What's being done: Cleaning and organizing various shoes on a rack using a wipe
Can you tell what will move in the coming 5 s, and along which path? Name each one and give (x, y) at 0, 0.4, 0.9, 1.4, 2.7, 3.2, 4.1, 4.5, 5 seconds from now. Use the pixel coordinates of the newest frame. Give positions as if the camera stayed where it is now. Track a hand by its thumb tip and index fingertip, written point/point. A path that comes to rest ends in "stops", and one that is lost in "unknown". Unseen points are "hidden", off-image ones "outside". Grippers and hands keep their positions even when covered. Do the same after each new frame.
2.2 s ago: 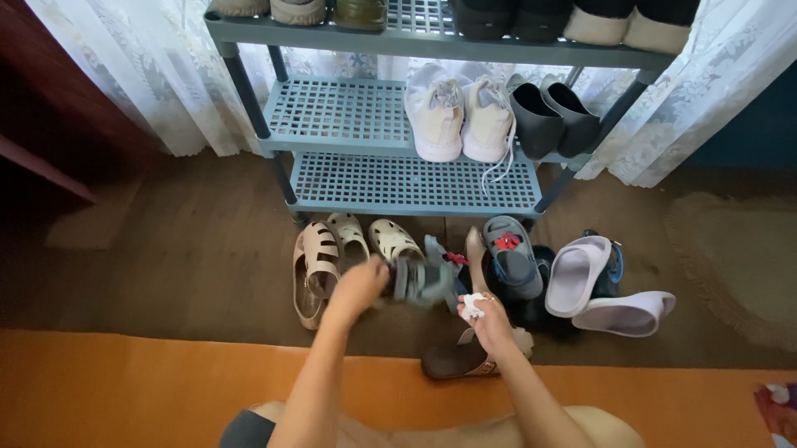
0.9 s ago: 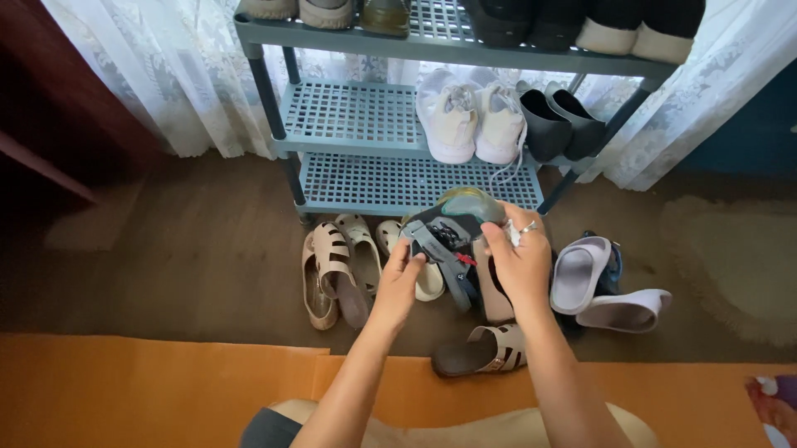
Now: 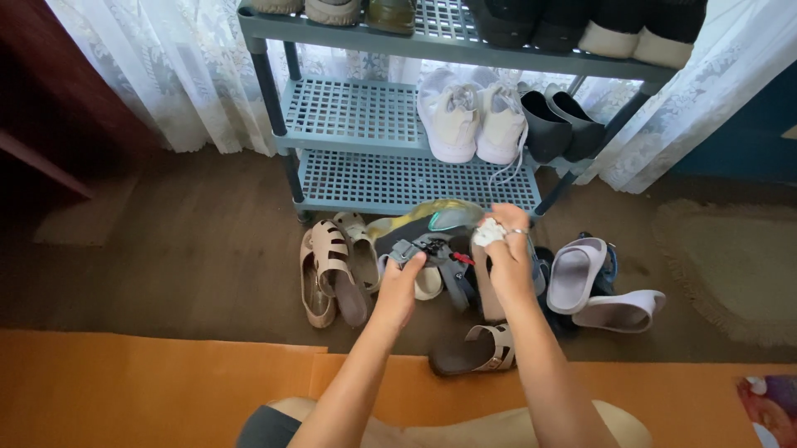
gray and teal strap sneaker: (426, 229) (399, 228) (404, 230) (400, 233) (401, 229) (399, 225) (408, 222) (406, 224) (395, 220)
crumpled white wipe: (488, 233) (499, 224) (447, 234) (441, 224) (414, 243) (423, 234) (452, 214) (442, 222) (431, 229)
left hand: (418, 256)/(418, 247) (421, 255)/(420, 254) (426, 256)/(423, 262) (421, 252)/(417, 266) (424, 268)/(418, 273) (418, 253)/(419, 259) (389, 243)/(400, 233) (382, 241)/(400, 234) (371, 241)/(387, 234)
right hand: (488, 239)/(492, 211) (497, 233)/(505, 211) (460, 243)/(458, 236) (448, 235)/(445, 226) (434, 249)/(423, 244) (441, 243)/(432, 234) (460, 225)/(453, 212) (453, 230)/(442, 217) (438, 239)/(427, 228)

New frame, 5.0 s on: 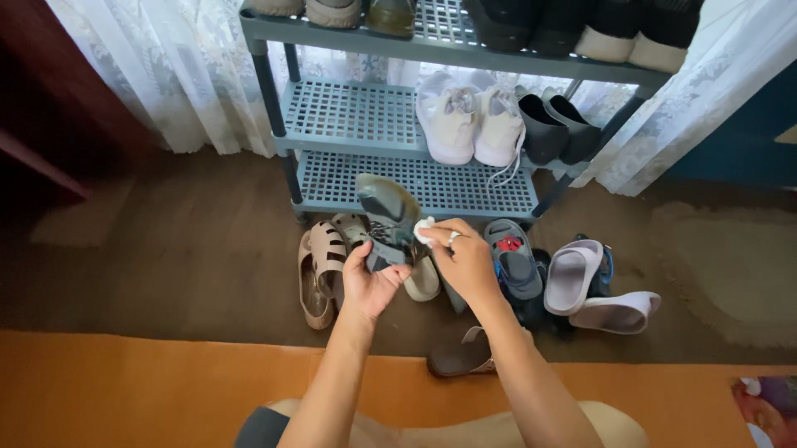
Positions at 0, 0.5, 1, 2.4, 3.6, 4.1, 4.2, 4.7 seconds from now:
gray and teal strap sneaker: (390, 221) (379, 225) (426, 229) (423, 223) (408, 219) (409, 216) (411, 219) (411, 212)
crumpled white wipe: (425, 230) (430, 252) hidden (429, 233) (433, 258) (429, 248) (428, 246) (423, 235)
left hand: (366, 243)/(382, 235) (355, 245)/(378, 230) (388, 246)/(410, 247) (402, 246)/(408, 235) (384, 243)/(390, 226) (381, 249)/(386, 225) (384, 250)/(388, 226) (388, 244)/(392, 227)
right hand: (432, 240)/(421, 229) (443, 262)/(433, 255) (458, 259)/(444, 246) (436, 245)/(426, 237) (443, 258)/(437, 245) (436, 265)/(418, 235) (438, 264)/(422, 238) (427, 247)/(421, 238)

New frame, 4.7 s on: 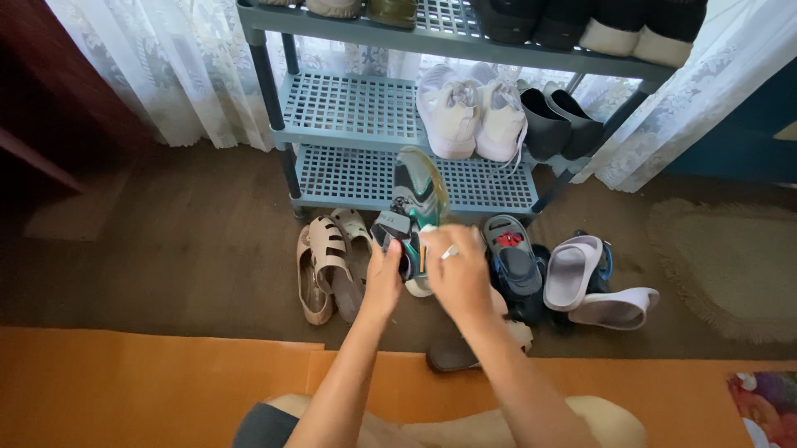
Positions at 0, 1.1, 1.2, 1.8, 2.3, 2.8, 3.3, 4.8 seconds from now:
gray and teal strap sneaker: (413, 209) (405, 223) (414, 226) (403, 228) (409, 233) (402, 235) (406, 227) (437, 242)
crumpled white wipe: (427, 233) (411, 246) (413, 241) (438, 222) (446, 244) (426, 241) (425, 242) (467, 286)
left hand: (391, 241)/(394, 224) (382, 233)/(400, 230) (393, 235)/(413, 234) (404, 247)/(404, 229) (386, 247)/(400, 237) (376, 251)/(384, 247) (377, 243)/(392, 233) (407, 264)/(430, 244)
right hand: (431, 245)/(425, 235) (410, 261)/(405, 248) (409, 258)/(406, 246) (442, 242)/(435, 228) (444, 255)/(447, 245) (429, 248)/(428, 240) (432, 250)/(429, 248) (475, 286)/(465, 252)

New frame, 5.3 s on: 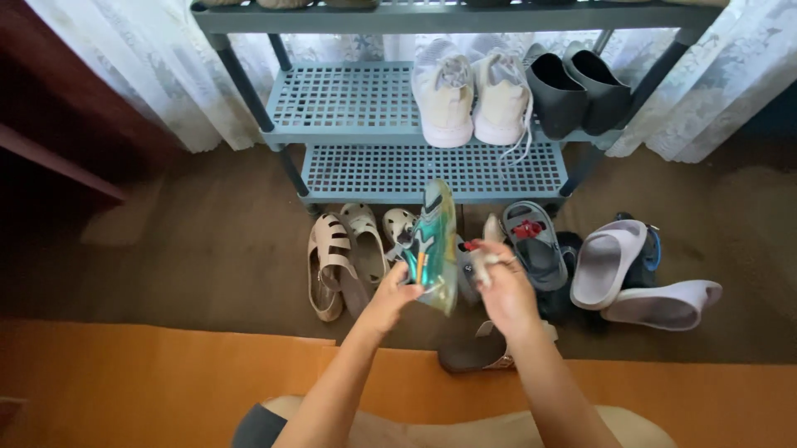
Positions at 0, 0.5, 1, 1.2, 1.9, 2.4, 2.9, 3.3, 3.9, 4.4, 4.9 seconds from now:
gray and teal strap sneaker: (430, 246) (430, 229) (419, 227) (418, 228) (464, 252) (473, 254) (465, 255) (479, 251) (467, 255) (467, 254) (461, 242)
crumpled white wipe: (481, 265) (465, 255) (443, 288) (480, 274) (485, 284) (491, 280) (485, 283) (497, 281) (486, 285) (487, 286) (493, 278)
left hand: (420, 288)/(425, 264) (440, 288)/(436, 276) (428, 286)/(422, 275) (420, 282)/(416, 272) (443, 292)/(427, 294) (439, 285)/(438, 273) (429, 274)/(434, 289) (421, 273)/(430, 277) (433, 281)/(433, 293) (441, 298)/(435, 283) (435, 289)/(434, 267)
right hand: (484, 268)/(479, 243) (473, 268)/(475, 237) (446, 289)/(448, 278) (479, 276)/(478, 265) (493, 257)/(501, 236) (502, 258)/(515, 239) (496, 260)/(505, 240) (513, 254)/(517, 237) (499, 256)/(503, 239) (501, 252)/(501, 238) (512, 248)/(516, 228)

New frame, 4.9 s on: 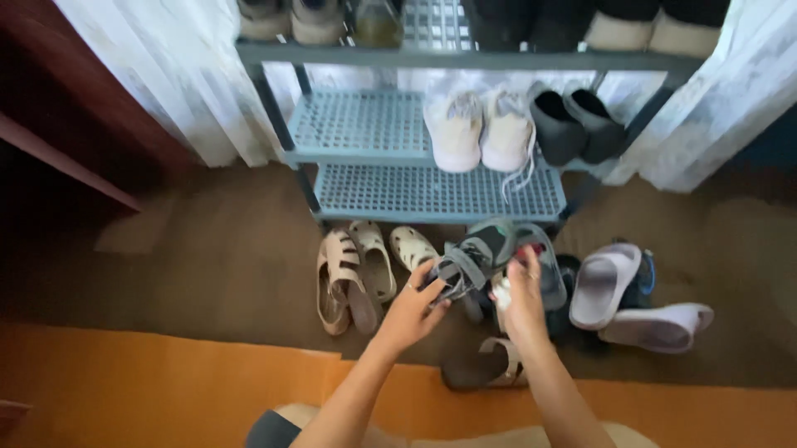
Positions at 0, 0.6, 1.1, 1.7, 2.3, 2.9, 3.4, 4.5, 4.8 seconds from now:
gray and teal strap sneaker: (472, 259) (426, 28) outside outside outside outside outside (443, 24) (443, 24)
crumpled white wipe: (501, 294) hidden hidden hidden hidden hidden hidden (502, 329) (506, 331)
gray sneaker with orange heel tab: (377, 21) (377, 21) (377, 21) (377, 21) (377, 21) outside (384, 20) stops
left hand: (447, 302)/(446, 281) (438, 82)/(406, 23) outside (464, 33)/outside (465, 12)/outside (403, 18)/outside (463, 26)/outside (358, 301)/(337, 273) (344, 285)/(331, 263)
right hand: (520, 266)/(523, 247) (490, 337)/(489, 324) (484, 335)/(480, 328) (483, 335)/(479, 327) (484, 331)/(480, 326) (482, 331)/(478, 329) (484, 332)/(479, 330) (500, 329)/(499, 316) (503, 328)/(502, 317)

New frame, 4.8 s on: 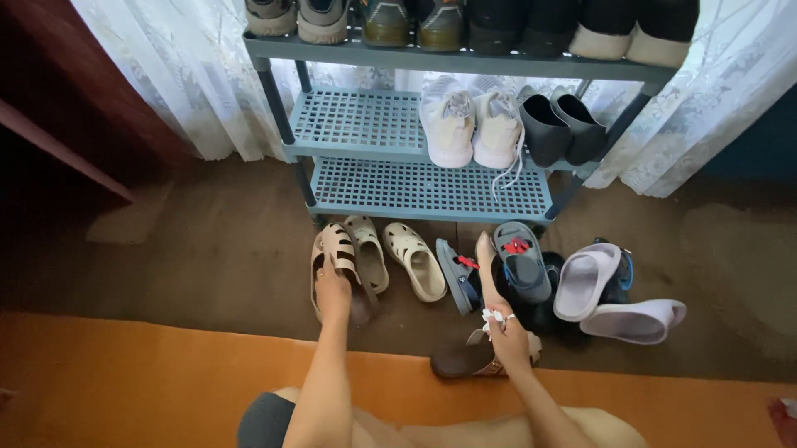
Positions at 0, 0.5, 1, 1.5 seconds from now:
beige cutout sandal with brown sole: (342, 266) (348, 266) (345, 265) (358, 265)
left hand: (338, 274)/(326, 252) (336, 266)/(331, 250) (347, 277)/(349, 274) (328, 258)/(345, 252)

